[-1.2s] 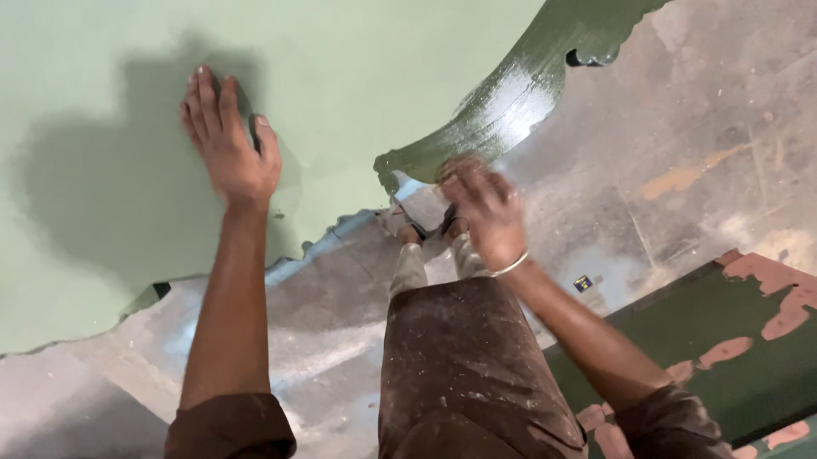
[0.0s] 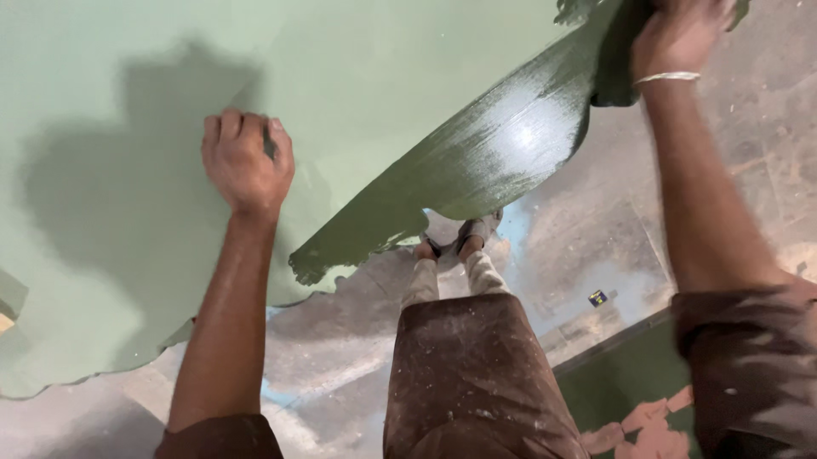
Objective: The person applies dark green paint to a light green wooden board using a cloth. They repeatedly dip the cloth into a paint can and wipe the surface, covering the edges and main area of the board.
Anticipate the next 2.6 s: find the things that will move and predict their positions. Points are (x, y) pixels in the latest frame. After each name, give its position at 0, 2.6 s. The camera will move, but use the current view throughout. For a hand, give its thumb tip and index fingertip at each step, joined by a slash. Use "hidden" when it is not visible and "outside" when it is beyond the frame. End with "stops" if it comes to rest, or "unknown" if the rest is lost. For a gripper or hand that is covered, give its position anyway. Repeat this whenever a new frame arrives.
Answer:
left hand: (271, 124)/(263, 128) outside
right hand: (649, 7)/(638, 0) (481, 61)/(449, 13)

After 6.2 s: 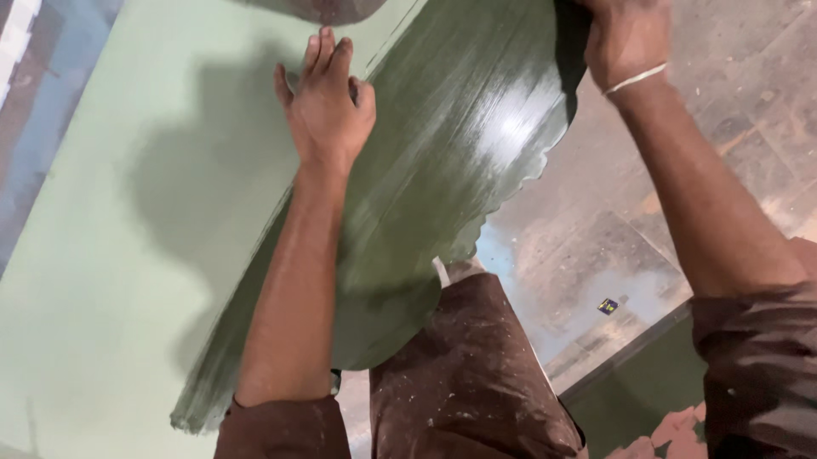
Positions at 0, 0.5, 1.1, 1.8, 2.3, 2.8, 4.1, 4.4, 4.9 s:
paint-soaked cloth wad: hidden (423, 278) (283, 407) (361, 340) (304, 438) (330, 396) outside (180, 23) (211, 395)
left hand: (349, 79)/(344, 41) (218, 267)/(204, 242) (169, 347)/(145, 330) (171, 340)/(146, 322) (174, 343)/(152, 319) (214, 279)/(200, 258) (249, 188)/(251, 162) (191, 330)/(191, 310) outside
right hand: (593, 14)/outside (445, 301)/(411, 282) (293, 428)/(263, 422) (374, 354)/(347, 340) (315, 444)/(313, 405) (340, 442)/(341, 356) outside (235, 58)/outside (216, 404)/(213, 379)

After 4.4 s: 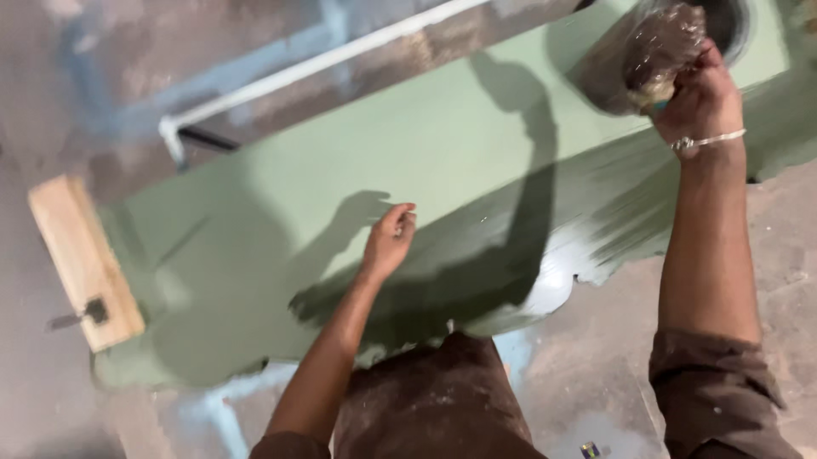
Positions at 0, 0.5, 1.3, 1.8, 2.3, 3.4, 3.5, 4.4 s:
paint-soaked cloth wad: (664, 54) (325, 295) (289, 293) (98, 364) (92, 365) (193, 366) (216, 356) (222, 364)
left hand: (413, 218)/(412, 208) (202, 336)/(197, 322) (98, 372)/(93, 357) (61, 337)/(62, 319) (74, 345)/(81, 333) (68, 358)/(93, 349) (71, 358)/(94, 350) (93, 381)/(101, 366)
right hand: (681, 75)/(683, 43) (328, 304)/(338, 282) (293, 311)/(276, 286) (108, 380)/(89, 365) (101, 383)/(85, 367) (205, 386)/(187, 364) (219, 386)/(209, 356) (226, 387)/(208, 357)

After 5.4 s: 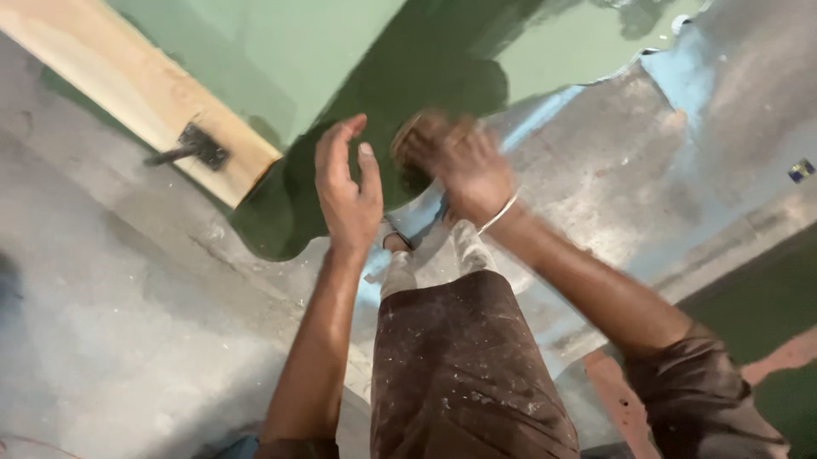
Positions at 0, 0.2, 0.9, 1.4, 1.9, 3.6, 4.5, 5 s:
paint-soaked cloth wad: (419, 140) (650, 8) outside (382, 136) hidden hidden outside outside
left hand: (363, 147)/(359, 122) (390, 107)/(388, 79) (404, 9)/outside outside outside outside outside outside
right hand: (448, 168)/(418, 146) (656, 64)/(646, 3) outside (400, 163)/(377, 145) outside outside outside unknown

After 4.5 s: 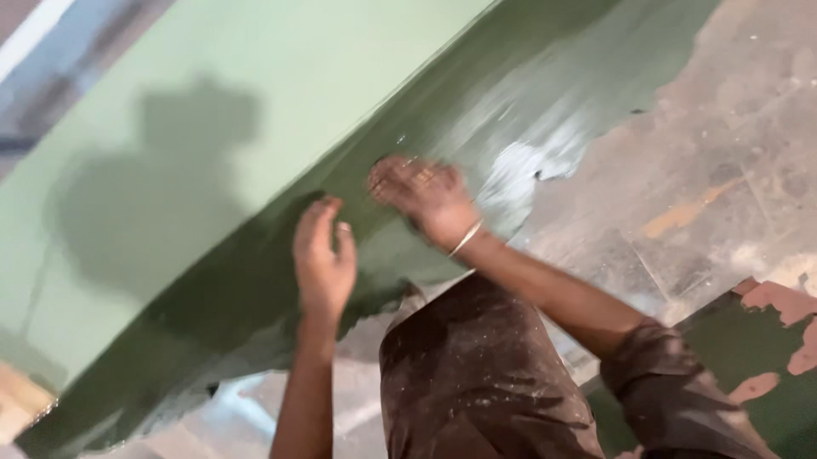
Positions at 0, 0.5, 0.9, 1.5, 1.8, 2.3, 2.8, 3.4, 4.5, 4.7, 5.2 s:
paint-soaked cloth wad: (396, 179) (612, 1) outside (336, 276) (259, 345) (493, 200) (280, 350) (380, 284) (616, 46) outside outside
left hand: (343, 224)/(337, 200) (575, 81)/(572, 35) (590, 69)/(584, 24) (298, 341)/(268, 330) (262, 401)/(240, 389) (363, 353)/(333, 341) (329, 423)/(303, 417) (354, 340)/(332, 325) (453, 197)/(434, 171) (533, 61)/(508, 26) outside

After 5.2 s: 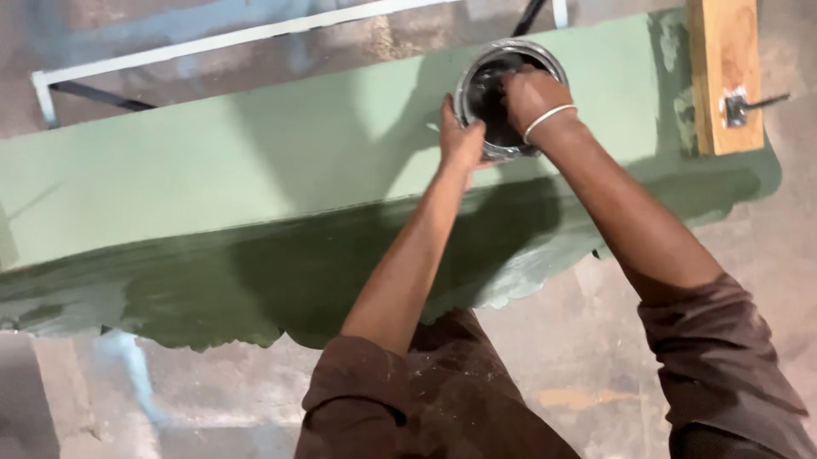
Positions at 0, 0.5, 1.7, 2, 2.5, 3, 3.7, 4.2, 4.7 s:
paint-soaked cloth wad: (508, 92) (469, 119) (297, 203) (453, 170) (675, 123) (319, 185) (607, 93) (331, 146) (428, 112)
metal paint can: (506, 102) (460, 109) (249, 310) (235, 320) (241, 298) stops
left hand: (484, 121)/(449, 90) (429, 137)/(393, 114) (222, 355)/(204, 327) (211, 362)/(194, 353) (380, 221)/(359, 195) (324, 236)/(295, 219) (372, 204)/(349, 182) (349, 206)/(312, 195) (392, 191)/(376, 170)
right hand: (510, 97)/(513, 91) (493, 110)/(459, 90) (302, 225)/(282, 202) (459, 196)/(449, 168) (659, 158)/(668, 121) (315, 207)/(299, 193) (601, 122)/(599, 83) (339, 164)/(321, 149) (650, 84)/(655, 81)

